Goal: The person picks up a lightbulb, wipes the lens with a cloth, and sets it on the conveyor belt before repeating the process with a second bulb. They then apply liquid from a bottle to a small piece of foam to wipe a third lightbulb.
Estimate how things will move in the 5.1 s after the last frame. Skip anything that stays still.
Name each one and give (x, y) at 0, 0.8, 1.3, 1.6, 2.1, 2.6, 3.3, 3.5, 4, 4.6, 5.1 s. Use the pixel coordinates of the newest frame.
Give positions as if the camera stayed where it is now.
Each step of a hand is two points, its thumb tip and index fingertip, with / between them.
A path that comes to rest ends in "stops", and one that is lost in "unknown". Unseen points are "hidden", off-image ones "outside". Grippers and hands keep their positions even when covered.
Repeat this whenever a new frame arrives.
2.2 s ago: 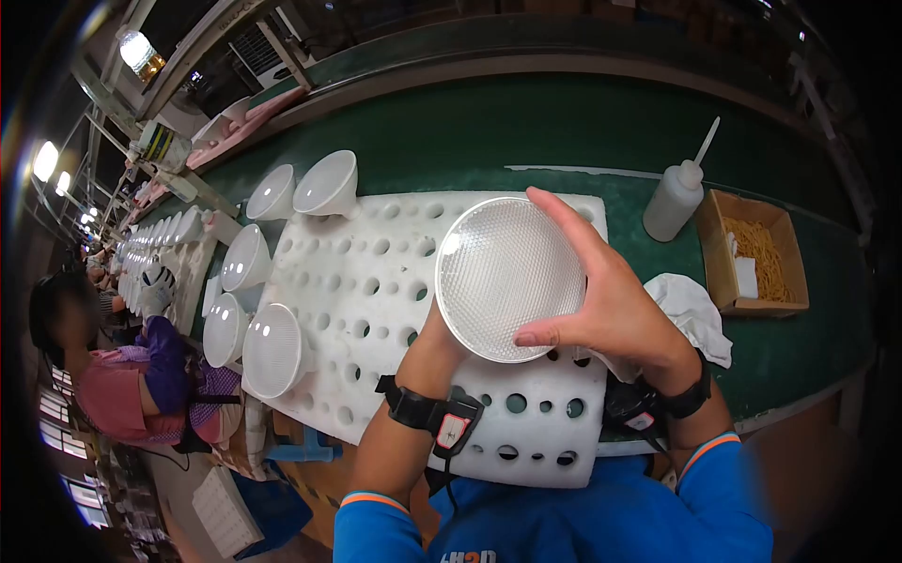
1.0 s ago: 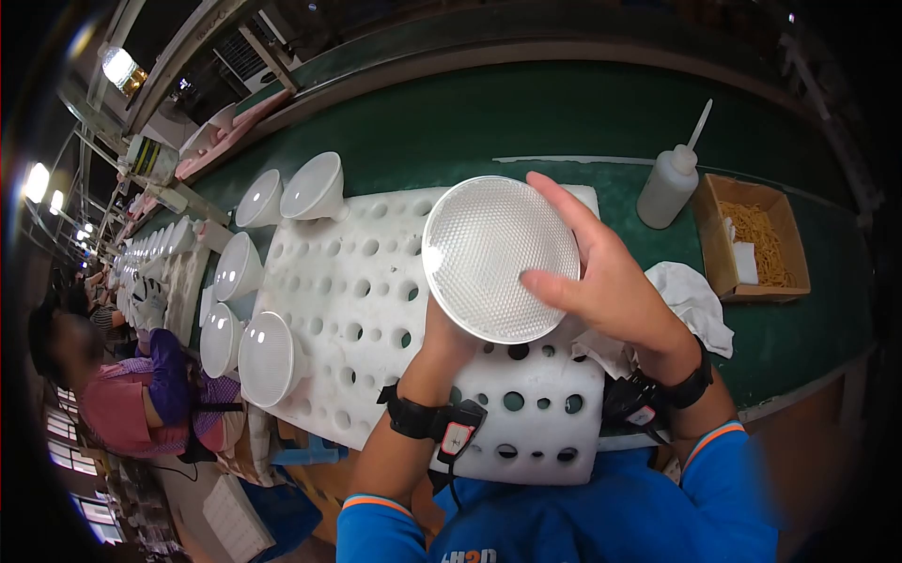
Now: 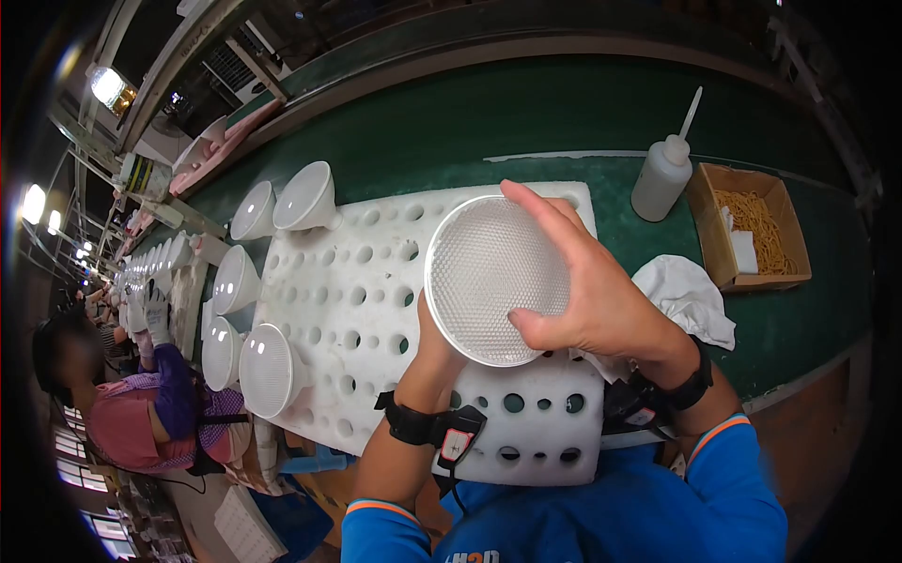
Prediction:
white lightbulb with textured lens: (500, 279) (497, 290) (497, 289) (499, 289) (493, 296) stops
right hand: (514, 340)/(511, 186) (510, 348)/(509, 195) (512, 346)/(506, 193) (516, 342)/(506, 194) (508, 357)/(502, 201) (509, 350)/(501, 202) stops

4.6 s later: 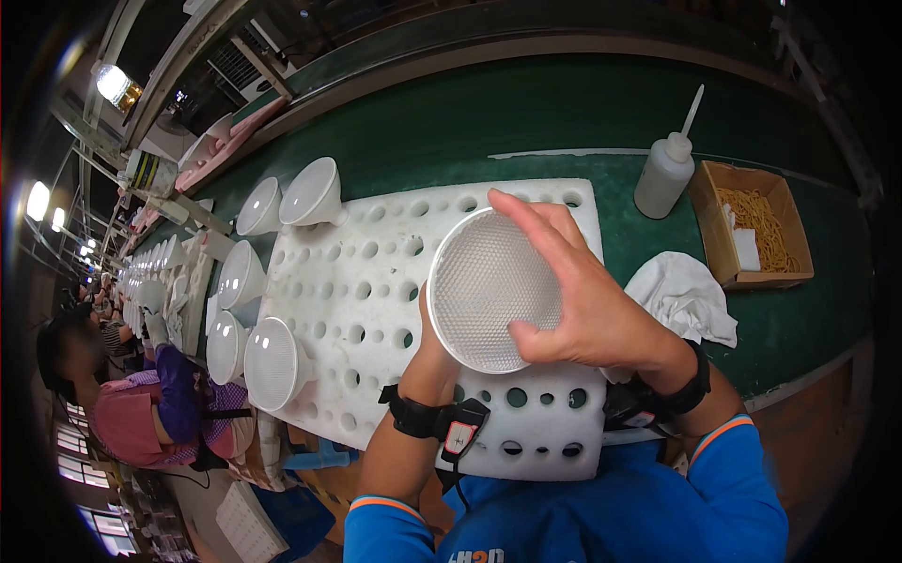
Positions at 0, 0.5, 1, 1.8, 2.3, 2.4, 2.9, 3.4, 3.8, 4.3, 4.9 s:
white lightbulb with textured lens: (499, 289) (499, 290) (496, 292) (494, 291) (511, 301) (511, 313) (496, 312) (497, 312) (496, 313) (496, 311) (497, 319)
left hand: (455, 255)/(490, 233) (458, 257)/(490, 235) (459, 256)/(494, 234) (458, 255)/(489, 233) (470, 260)/(494, 243) (479, 259)/(503, 245) (472, 260)/(500, 245) (465, 259)/(500, 246) (464, 257)/(495, 240) (465, 259)/(494, 241) (472, 266)/(495, 261)
right hand: (522, 334)/(499, 198) (516, 340)/(499, 198) (516, 348)/(502, 204) (496, 311)/(496, 200) (517, 329)/(492, 204) (514, 356)/(471, 221) (485, 322)/(446, 255) (486, 341)/(448, 241) (482, 331)/(445, 251) (466, 337)/(438, 244) (464, 349)/(411, 261)

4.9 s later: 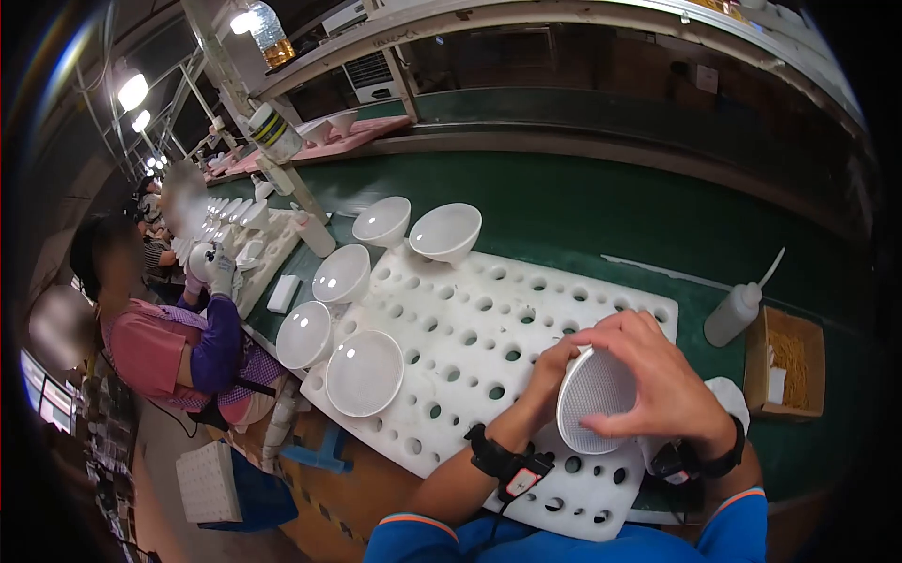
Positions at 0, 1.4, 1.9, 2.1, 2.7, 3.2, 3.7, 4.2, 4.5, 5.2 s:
white lightbulb with textured lens: (600, 398) (600, 385) (586, 367) (590, 364) (593, 356) (586, 356) hidden hidden hidden (594, 360)
white cloth: (722, 405) (722, 405) (722, 405) (691, 436) (559, 393) (656, 367) (662, 392) stops
small white foam piece: (775, 386) (775, 386) (775, 386) (775, 386) (775, 386) (775, 386) (775, 386) (777, 389) (803, 360) (605, 357)
left hand: (579, 349)/(596, 350) (584, 349)/(598, 343) (563, 338)/(596, 328) (566, 340)/(596, 328) (583, 347)/(600, 334) (563, 338)/(583, 326) unknown
right hand: (596, 415)/(581, 342) (617, 381)/(597, 335) (677, 411)/(683, 372) (674, 464)/(686, 424) (602, 404)/(586, 342) (645, 345)/(648, 302) (804, 371)/(807, 364) (770, 404)/(774, 376) (804, 373)/(807, 354) (618, 390)/(597, 361)

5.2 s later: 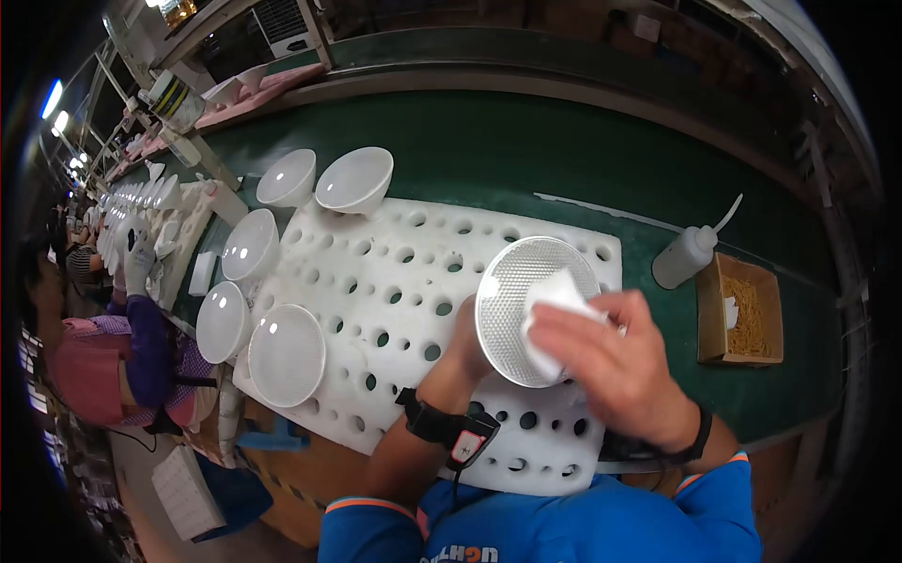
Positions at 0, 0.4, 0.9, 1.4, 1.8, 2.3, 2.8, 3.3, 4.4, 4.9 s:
white lightbulb with textured lens: (536, 310) (548, 309) (534, 304) (528, 307) (533, 302) (536, 307) hidden hidden (548, 343) (522, 303)
white cloth: (617, 343) (617, 343) (617, 343) (617, 343) (617, 343) (606, 365) (544, 335) (587, 317) (556, 273) (564, 236)
small white foam piece: (555, 318) (533, 358) (560, 281) (556, 338) (713, 268) (766, 341) stops
left hand: (516, 291)/(535, 282) (516, 294)/(534, 280) (506, 287)/(528, 278) (509, 282)/(537, 269) (502, 285)/(523, 273) (491, 279)/(515, 280) (521, 294)/(516, 301) (529, 315)/(530, 296) (495, 280)/(508, 290) (484, 276)/(510, 268)
right hand: (572, 352)/(546, 322) (558, 378)/(529, 358) (576, 334)/(555, 303) (578, 360)/(554, 332) (727, 293)/(723, 257) (607, 374)/(609, 331) (586, 316)/(582, 294) (581, 318)/(572, 292) (580, 250)/(561, 244) (583, 222)/(553, 227)

